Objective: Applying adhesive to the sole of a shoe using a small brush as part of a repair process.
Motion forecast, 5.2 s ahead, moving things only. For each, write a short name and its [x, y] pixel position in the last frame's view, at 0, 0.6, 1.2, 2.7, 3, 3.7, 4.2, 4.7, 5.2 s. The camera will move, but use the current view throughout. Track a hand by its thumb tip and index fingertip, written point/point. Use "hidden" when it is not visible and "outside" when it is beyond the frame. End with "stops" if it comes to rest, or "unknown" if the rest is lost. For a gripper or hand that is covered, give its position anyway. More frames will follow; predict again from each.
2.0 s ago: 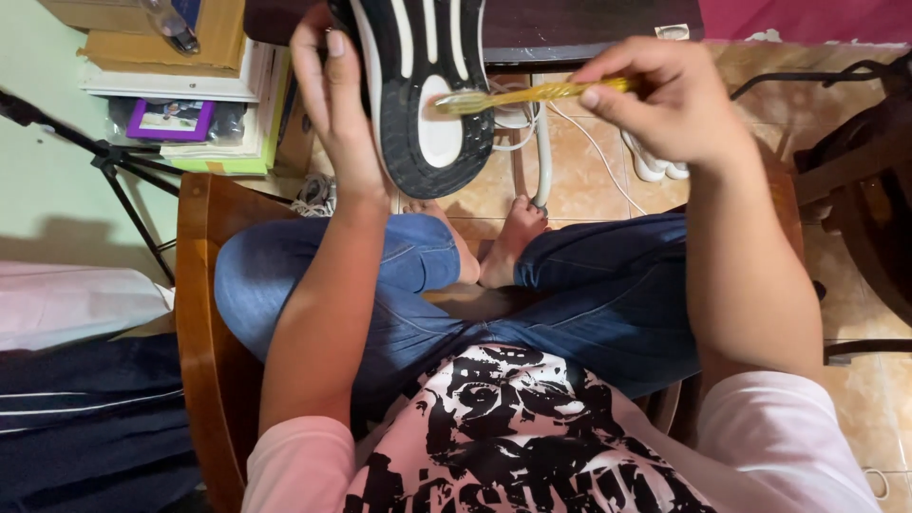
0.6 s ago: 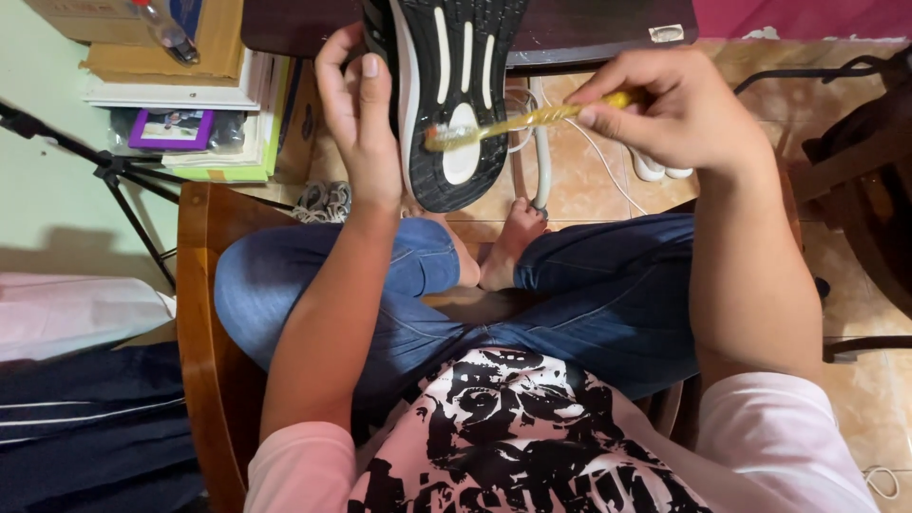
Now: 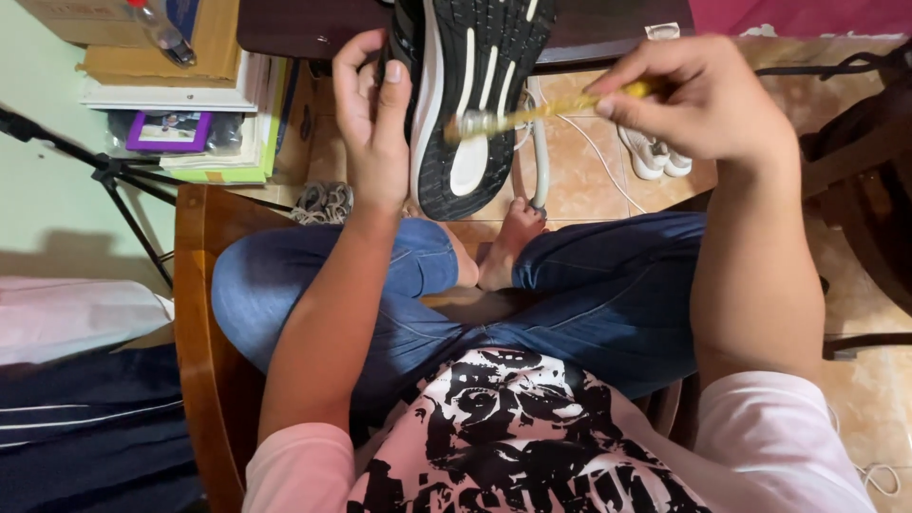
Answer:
yellow toothbrush: [553, 108] [529, 126] [522, 115] [522, 131] [550, 112] [532, 123] [517, 142] [510, 151] [524, 148]
right hand: [601, 111]/[594, 97] [578, 125]/[569, 115] [572, 118]/[566, 108] [569, 128]/[561, 115] [598, 109]/[595, 96] [581, 119]/[573, 104] [562, 137]/[554, 125] [560, 147]/[543, 130] [580, 140]/[566, 125]

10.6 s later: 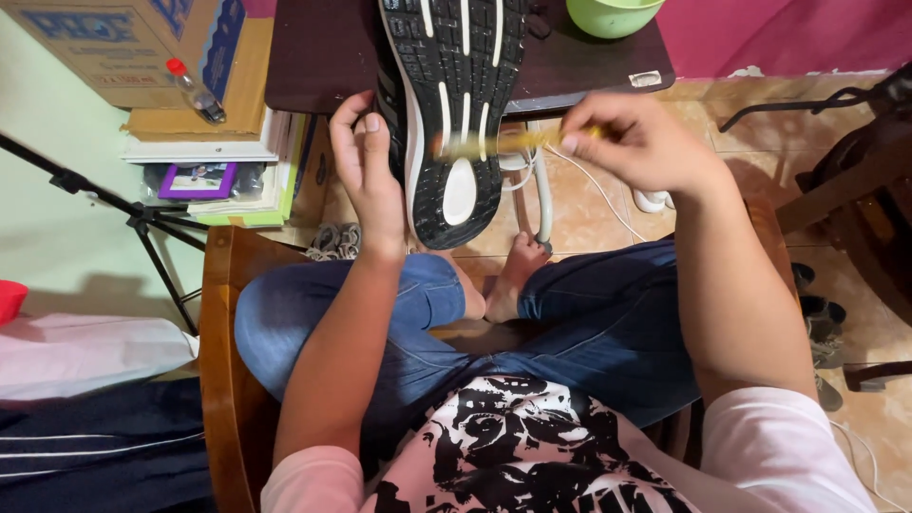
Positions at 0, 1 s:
black sneaker with white trim: [456, 117] [513, 134]
yellow toothbrush: [524, 140] [698, 17]
left hand: [372, 122]/[367, 100] [425, 130]/[423, 107]
right hand: [565, 142]/[566, 147] [681, 33]/[642, 69]

